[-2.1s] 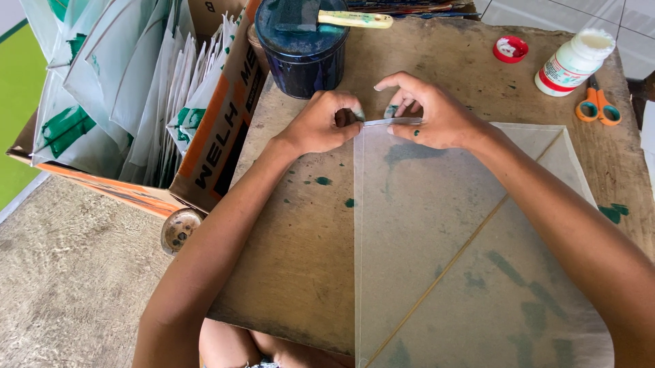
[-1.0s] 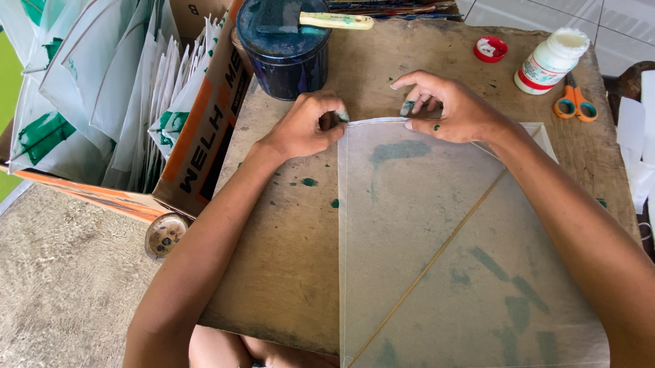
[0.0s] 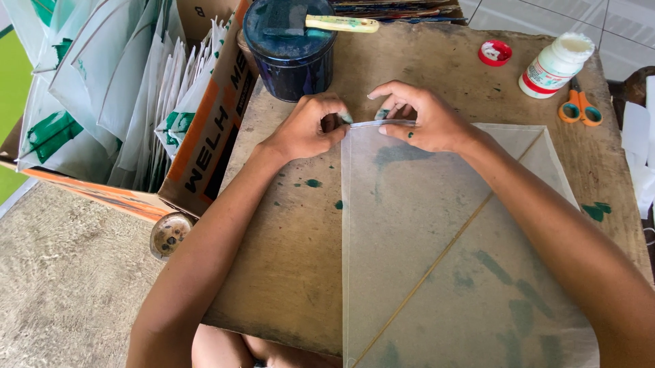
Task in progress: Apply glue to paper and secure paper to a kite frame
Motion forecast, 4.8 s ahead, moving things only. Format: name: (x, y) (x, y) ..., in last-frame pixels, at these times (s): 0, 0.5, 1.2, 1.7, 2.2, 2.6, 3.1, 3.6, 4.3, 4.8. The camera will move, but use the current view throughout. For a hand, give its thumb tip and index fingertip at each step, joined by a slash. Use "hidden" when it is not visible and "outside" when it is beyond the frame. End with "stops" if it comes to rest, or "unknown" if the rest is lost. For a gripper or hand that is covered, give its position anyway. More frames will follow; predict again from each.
left hand: (350, 129)/(346, 125) (350, 133)/(347, 131) (349, 135)/(351, 135) (344, 135)/(346, 138) (343, 134)/(342, 140) (340, 136)/(337, 144) (340, 143)/(335, 148) (331, 143)/(342, 141) (389, 130)/(388, 116) (411, 126)/(402, 122)
right hand: (383, 133)/(371, 94) (379, 124)/(364, 97) (384, 129)/(366, 108) (385, 132)/(366, 115) (384, 133)/(364, 119) (385, 135)/(366, 124) (385, 135)/(366, 121) (384, 143)/(363, 115) (454, 131)/(453, 84) (455, 122)/(442, 85)

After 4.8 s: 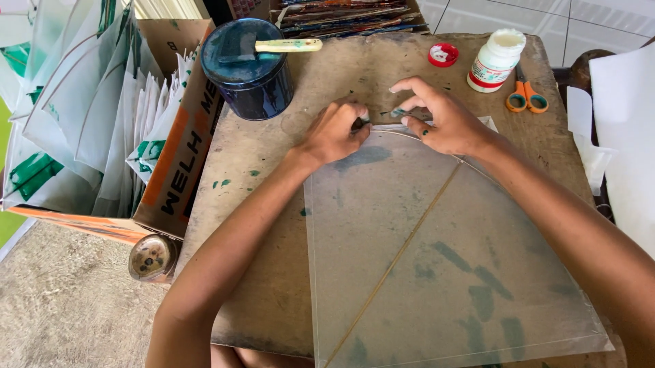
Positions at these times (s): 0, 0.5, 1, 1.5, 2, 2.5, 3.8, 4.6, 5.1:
white paper kite with bamboo frame: (430, 235) (431, 233) (430, 233) (430, 241) (425, 244) (416, 240) (409, 238) (411, 239) (402, 249)
left hand: (371, 128)/(363, 125) (370, 124)/(369, 120) (367, 128)/(366, 124) (388, 146)/(384, 120) (401, 137)/(400, 122) (404, 136)/(401, 131) (444, 163)/(453, 162) (444, 160)/(451, 162) (440, 161)/(441, 164)
right hand: (409, 120)/(392, 87) (396, 134)/(382, 94) (418, 140)/(407, 96) (445, 145)/(429, 97) (462, 144)/(447, 98) (489, 125)/(466, 99) (516, 136)/(493, 101) (515, 133)/(498, 100) (508, 140)/(503, 118)

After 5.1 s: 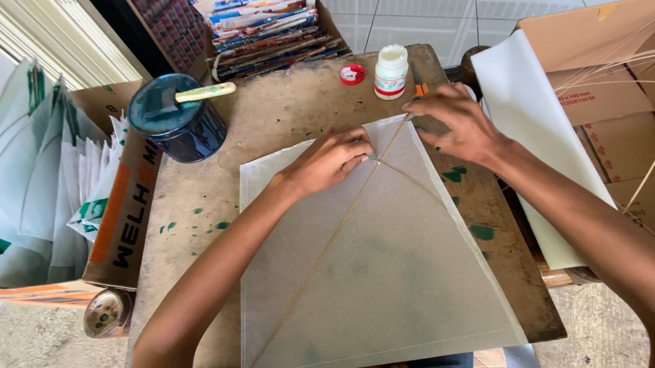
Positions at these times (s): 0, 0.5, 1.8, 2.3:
white paper kite with bamboo frame: (353, 240) (336, 246) (314, 254) (295, 231)
left hand: (365, 157)/(367, 160) (350, 152)/(355, 154) (404, 230)/(411, 246) (341, 271)/(347, 276)
right hand: (421, 130)/(408, 112) (389, 126)/(378, 126) (389, 136)/(371, 97) (379, 132)/(364, 98)

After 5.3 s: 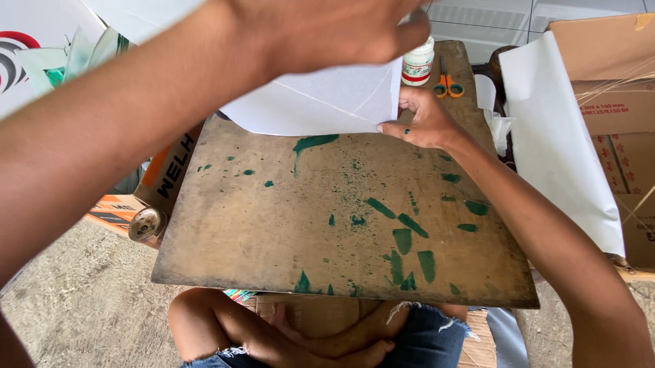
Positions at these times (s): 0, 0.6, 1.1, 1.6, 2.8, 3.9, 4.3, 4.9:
white paper kite with bamboo frame: (297, 61) (322, 40) (319, 51) (322, 57) (321, 65) (308, 95) (305, 100) (318, 108)
left hand: (364, 3)/(380, 16) (357, 118)/(394, 104) (363, 115)/(384, 106) (362, 123)/(386, 116) (364, 119)/(382, 116) (347, 185)/(386, 135) (347, 190)/(387, 138) (350, 201)/(384, 145)
right hand: (378, 131)/(375, 101) (376, 123)/(378, 81) (372, 126)/(374, 93) (371, 125)/(371, 91) (370, 121)/(372, 84) (379, 137)/(371, 105) (377, 139)/(368, 110) (378, 148)/(374, 118)

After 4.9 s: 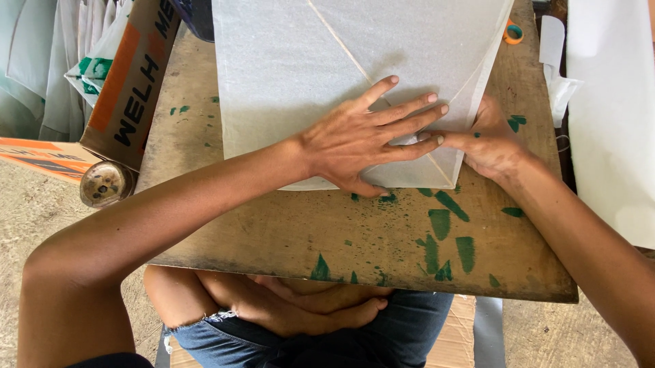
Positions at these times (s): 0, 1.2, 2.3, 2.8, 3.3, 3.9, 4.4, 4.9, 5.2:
white paper kite with bamboo frame: (353, 72) (360, 73) (362, 77) (362, 77) (358, 80) (352, 85) (356, 95) stops
left hand: (384, 199)/(443, 138) (398, 183)/(422, 138) (397, 201)/(409, 152) (396, 199)/(417, 144) (398, 202)/(406, 148) (396, 206)/(402, 152) (388, 225)/(402, 193) (383, 212)/(411, 190) (380, 219)/(406, 194)
right hand: (428, 137)/(424, 93) (425, 146)/(423, 108) (425, 154)/(427, 100) (420, 152)/(428, 95) (417, 154)/(430, 97) (430, 138)/(467, 84) (430, 181)/(447, 135) (440, 199)/(429, 162) (443, 207)/(433, 176)

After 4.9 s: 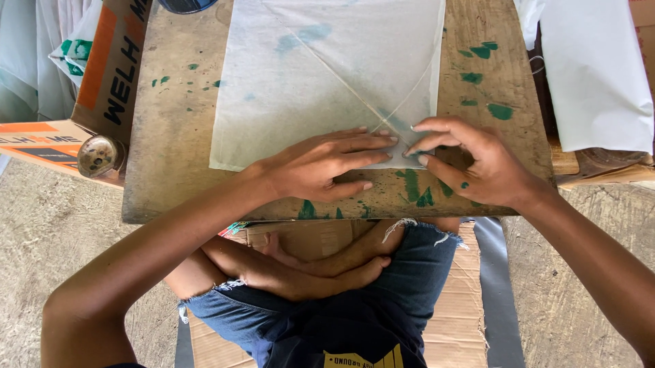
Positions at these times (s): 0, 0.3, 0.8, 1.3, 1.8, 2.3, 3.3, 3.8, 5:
white paper kite with bamboo frame: (330, 66) (328, 69) (327, 69) (329, 69) (329, 72) (331, 76) (337, 87) stops
left hand: (371, 182)/(396, 157) (369, 190)/(393, 162) (368, 198)/(390, 166) (372, 205)/(398, 172) (376, 206)/(404, 175) (379, 209)/(406, 180) (324, 219)/(343, 199) (314, 226)/(333, 208) (341, 217)/(329, 200)
right hand: (427, 163)/(410, 127) (431, 172)/(416, 140) (427, 186)/(409, 155) (429, 189)/(412, 151) (433, 187)/(420, 152) (440, 186)/(425, 154) (385, 210)/(361, 190) (375, 212)/(350, 197) (427, 197)/(414, 181)

